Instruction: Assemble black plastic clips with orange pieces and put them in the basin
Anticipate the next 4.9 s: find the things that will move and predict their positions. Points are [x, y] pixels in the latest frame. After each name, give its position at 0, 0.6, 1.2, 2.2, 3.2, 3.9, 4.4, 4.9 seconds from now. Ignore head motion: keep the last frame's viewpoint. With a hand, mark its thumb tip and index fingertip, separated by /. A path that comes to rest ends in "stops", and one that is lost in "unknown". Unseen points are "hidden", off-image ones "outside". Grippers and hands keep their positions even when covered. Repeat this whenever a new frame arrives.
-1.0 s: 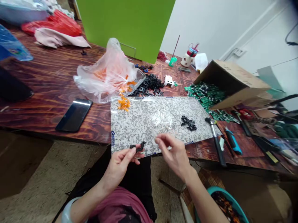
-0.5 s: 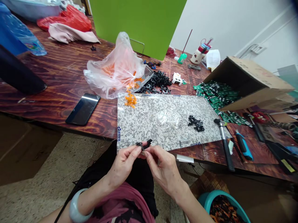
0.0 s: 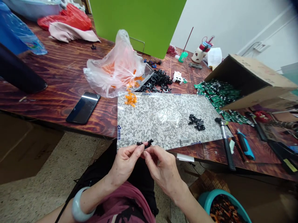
black plastic clip: [146, 144] [145, 146] [144, 156] [146, 153] [143, 148] [143, 145] [142, 146] [142, 154]
left hand: [144, 148]/[147, 156] [144, 150]/[146, 158] [144, 161]/[139, 176] [144, 154]/[147, 160] [142, 148]/[147, 151] [140, 148]/[141, 159] [141, 149]/[143, 159] [141, 159]/[138, 172]
right hand: [146, 155]/[144, 157] [148, 151]/[152, 154] [144, 165]/[151, 164] [149, 159]/[149, 153] [149, 153]/[146, 145] [143, 156]/[139, 156] [145, 153]/[145, 155] [143, 160]/[150, 158]

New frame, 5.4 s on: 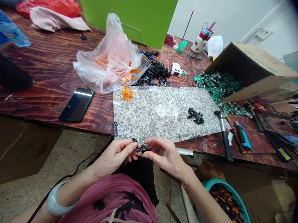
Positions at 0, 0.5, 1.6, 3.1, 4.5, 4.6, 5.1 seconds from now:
black plastic clip: [141, 147] [139, 145] [140, 141] [137, 140] [133, 131] stops
orange plastic piece: hidden hidden hidden hidden [141, 109] [143, 115] [150, 117]
left hand: [139, 145]/[141, 154] [138, 143]/[141, 149] [141, 144]/[145, 149] [133, 135]/[137, 147] [131, 133]/[134, 141] stops
right hand: [144, 155]/[145, 145] [144, 150]/[143, 149] [145, 138]/[145, 145] [141, 132]/[137, 139] [145, 105]/[143, 110] [147, 110]/[146, 114] [152, 115]/[149, 114]

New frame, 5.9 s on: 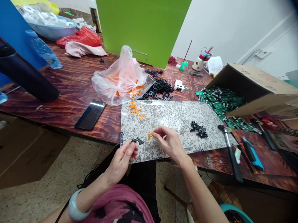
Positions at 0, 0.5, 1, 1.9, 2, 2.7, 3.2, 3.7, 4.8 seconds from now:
black plastic clip: [137, 141] [142, 145] [142, 145] [143, 152] [143, 153] [144, 157] [146, 157] [148, 161] hidden
orange plastic piece: [151, 135] [142, 146] [143, 147] [142, 154] [143, 155] [143, 160] [146, 160] [146, 163] hidden
left hand: [135, 143]/[138, 150] [141, 151]/[143, 156] [141, 151]/[142, 159] [141, 157]/[141, 167] [141, 158]/[141, 167] [143, 163]/[142, 172] [141, 161]/[141, 170] [144, 166]/[144, 175] [144, 154]/[148, 156]
right hand: [153, 135]/[153, 135] [147, 148]/[146, 145] [147, 149]/[146, 146] [147, 154]/[143, 152] [147, 155]/[143, 153] [148, 160]/[145, 159] [147, 163]/[144, 155] [150, 164]/[148, 163] [228, 161]/[225, 157]

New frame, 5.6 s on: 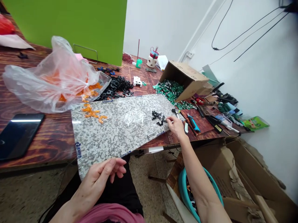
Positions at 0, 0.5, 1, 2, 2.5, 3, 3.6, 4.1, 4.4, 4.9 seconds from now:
black plastic clip: [165, 121] [153, 125] [111, 145] [104, 147] [107, 149] [107, 150] [108, 158] [107, 160] [110, 155] [110, 155]
left hand: [116, 160]/[125, 164] [111, 155]/[123, 153] [108, 146]/[116, 142] [103, 149]/[113, 147] [106, 152]/[115, 154] [106, 152]/[113, 152] [108, 160]/[110, 171] [109, 159]/[113, 168] [109, 153]/[115, 159] [107, 154]/[113, 160]
right hand: [166, 119]/[165, 120] [154, 121]/[157, 124] [118, 135]/[120, 139] [110, 154]/[108, 158] [110, 157]/[109, 161] [111, 159]/[111, 159] [115, 159]/[115, 159] [112, 164]/[119, 158] [115, 159]/[119, 150] [115, 159]/[114, 152]

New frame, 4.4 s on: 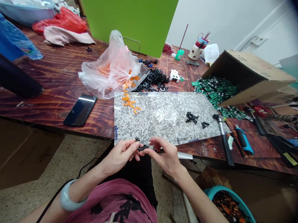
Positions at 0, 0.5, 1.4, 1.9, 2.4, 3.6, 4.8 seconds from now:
black plastic clip: [141, 146] [141, 145] [142, 139] [147, 146] [145, 144] [135, 134] [139, 139]
orange plastic piece: [137, 110] [137, 110] [137, 110] [137, 110] [137, 110] [146, 118] [140, 141]
left hand: [141, 143]/[144, 150] [139, 143]/[142, 150] [141, 142]/[145, 144] [145, 148]/[148, 150] [143, 146]/[145, 155] [134, 134]/[135, 140] [138, 145]/[143, 145]
right hand: [145, 151]/[149, 143] [145, 151]/[145, 144] [146, 145]/[146, 144] [151, 142]/[148, 140] [148, 145]/[147, 146] [149, 116]/[148, 116] [146, 144]/[142, 140]

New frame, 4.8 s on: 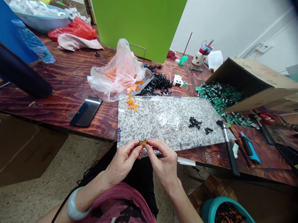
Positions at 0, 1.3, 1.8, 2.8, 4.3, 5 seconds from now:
black plastic clip: [142, 142] [160, 152] hidden hidden hidden hidden
orange plastic piece: [143, 144] [164, 154] hidden hidden hidden hidden
black plastic clip: hidden hidden hidden [189, 123] [146, 140] [147, 142]
left hand: [142, 148]/[145, 148] [143, 151]/[147, 143] [143, 148]/[146, 146] [148, 148]/[152, 148] [144, 144]/[150, 149] [147, 146]/[149, 155]
right hand: [149, 147]/[146, 143] [169, 157]/[166, 153] outside [190, 126]/[187, 126] [149, 150]/[145, 149] [148, 151]/[144, 153]

